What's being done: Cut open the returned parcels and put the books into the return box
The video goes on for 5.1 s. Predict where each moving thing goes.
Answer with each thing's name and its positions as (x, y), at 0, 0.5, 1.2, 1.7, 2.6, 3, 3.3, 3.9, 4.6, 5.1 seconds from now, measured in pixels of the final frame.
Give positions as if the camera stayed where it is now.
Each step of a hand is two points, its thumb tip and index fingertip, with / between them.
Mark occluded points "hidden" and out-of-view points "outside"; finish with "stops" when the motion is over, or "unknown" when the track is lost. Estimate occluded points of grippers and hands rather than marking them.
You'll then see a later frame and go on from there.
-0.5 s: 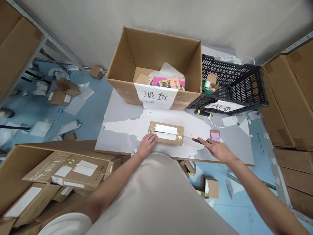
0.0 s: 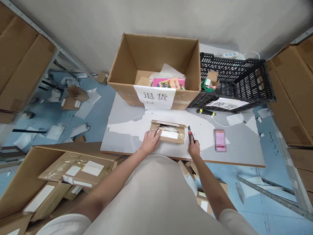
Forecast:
small cardboard parcel with white label: (167, 133) (168, 133) (167, 134) (167, 133) (166, 133) (167, 132) (168, 131) (167, 134) (129, 134) (129, 134)
red and black utility knife: (191, 136) (192, 144) stops
black book with 365 on the cover: hidden hidden hidden hidden hidden hidden hidden hidden (168, 142) (147, 147)
white foam wrapping sleeve: hidden (167, 131) (167, 131) (167, 131) (161, 129) (163, 124) (162, 126) (165, 126) (161, 128) (142, 135)
left hand: (159, 141)/(162, 131) (159, 143)/(161, 135) (159, 147)/(166, 140) (161, 142)/(158, 123) (156, 140)/(152, 118) (156, 139)/(152, 117) (156, 138)/(151, 117) (156, 140)/(151, 118) (141, 119)/(142, 107) (138, 130)/(144, 124)
right hand: (190, 143)/(192, 136) (176, 145)/(174, 135) (173, 149)/(171, 138) (179, 141)/(180, 126) (174, 135)/(166, 125) (176, 124)/(171, 119) (172, 126)/(163, 124) (175, 125)/(171, 122) (192, 135)/(185, 133) (157, 127)/(144, 119)

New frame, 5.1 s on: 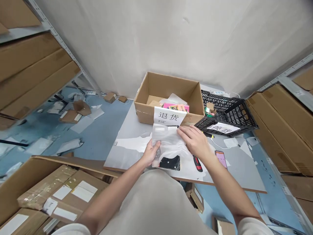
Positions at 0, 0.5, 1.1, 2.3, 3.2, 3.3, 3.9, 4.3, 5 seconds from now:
black book with 365 on the cover: (170, 155) (171, 144) (176, 142) (184, 153) (182, 145) (185, 149) (180, 140) (180, 145) (181, 94)
white foam wrapping sleeve: (169, 144) (164, 133) (134, 142) stops
left hand: (161, 141)/(162, 138) (150, 130)/(155, 132) (138, 137)/(132, 134) (167, 156)/(171, 155) (165, 151)/(168, 147) (169, 154)/(173, 153) (164, 153)/(166, 151) (165, 154)/(167, 151) (158, 140)/(157, 139)
right hand: (181, 138)/(172, 130) (174, 147)/(175, 138) (192, 147)/(190, 144) (191, 129)/(183, 122) (198, 122)/(187, 117) (193, 125)/(184, 118) (195, 122)/(192, 123) (196, 125)/(193, 123) (198, 95)/(199, 96)

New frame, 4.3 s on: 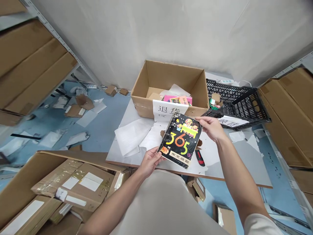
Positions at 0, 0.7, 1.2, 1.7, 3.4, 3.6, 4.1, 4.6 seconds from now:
small cardboard parcel with white label: (199, 143) (199, 143) (199, 143) (178, 136) outside outside hidden hidden
black book with 365 on the cover: (181, 140) (183, 84) (183, 97) stops
white foam wrapping sleeve: (134, 136) (134, 136) (134, 136) (134, 136) (239, 209) (241, 197) hidden hidden
left hand: (162, 152)/(166, 148) (157, 137)/(156, 135) (161, 157)/(159, 149) (165, 152)/(161, 141) (253, 233)/(243, 228) (233, 199)/(225, 190) (114, 181)/(109, 178) (78, 189)/(61, 198)
right hand: (199, 121)/(195, 118) (202, 84)/(203, 86) (210, 106)/(211, 103) (191, 147)/(192, 142) outside outside/(244, 234) (179, 156)/(178, 150) (110, 186)/(109, 187)

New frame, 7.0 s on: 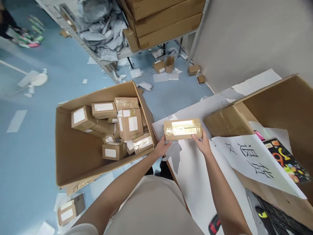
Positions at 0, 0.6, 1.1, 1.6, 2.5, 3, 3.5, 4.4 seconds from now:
cardboard parcel with wide white label: (82, 117) (82, 117) (71, 116) (70, 119) (170, 156) (182, 145) (183, 147) (183, 148)
left hand: (173, 142)/(169, 133) (121, 140)/(121, 139) (80, 121)/(75, 126) (87, 127)/(75, 128) (143, 173)/(141, 151) unknown
right hand: (194, 136)/(200, 126) (135, 132)/(131, 125) (81, 127)/(84, 118) (71, 113)/(77, 108) (190, 171)/(195, 155) (195, 149)/(198, 142) (193, 141)/(198, 132) (130, 122)/(131, 113)

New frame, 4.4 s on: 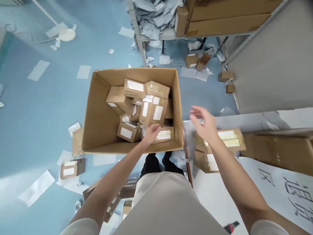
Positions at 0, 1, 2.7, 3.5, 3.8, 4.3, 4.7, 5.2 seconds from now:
small cardboard parcel with label and printed tape: (135, 88) (131, 90) (218, 202) (219, 203) (221, 205) (219, 207) (216, 204) (218, 204)
right hand: (191, 119)/(192, 109) (136, 95)/(142, 89) (212, 228)/(221, 225) (215, 227)/(225, 225) (217, 232)/(227, 229) (223, 234)/(232, 232) (216, 230)/(224, 226) (219, 232)/(228, 229)

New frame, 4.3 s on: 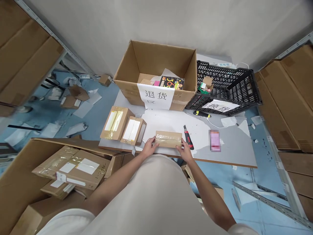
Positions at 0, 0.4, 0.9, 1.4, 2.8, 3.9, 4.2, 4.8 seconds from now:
red and black utility knife: (188, 138) (188, 138) (188, 138) (188, 138) (168, 138) (201, 145) (192, 145) (190, 146)
left hand: (158, 144)/(157, 137) (157, 146)/(158, 140) (157, 142)/(156, 136) (159, 146)/(158, 139) (163, 145)/(168, 143) (163, 145)/(167, 143) (168, 147)/(169, 131) (168, 148)/(169, 129)
right hand: (177, 147)/(181, 138) (177, 150)/(179, 141) (177, 148)/(180, 139) (178, 147)/(179, 140) (177, 140)/(166, 136) (210, 151)/(202, 143) (194, 150)/(193, 143) (191, 150)/(191, 144)

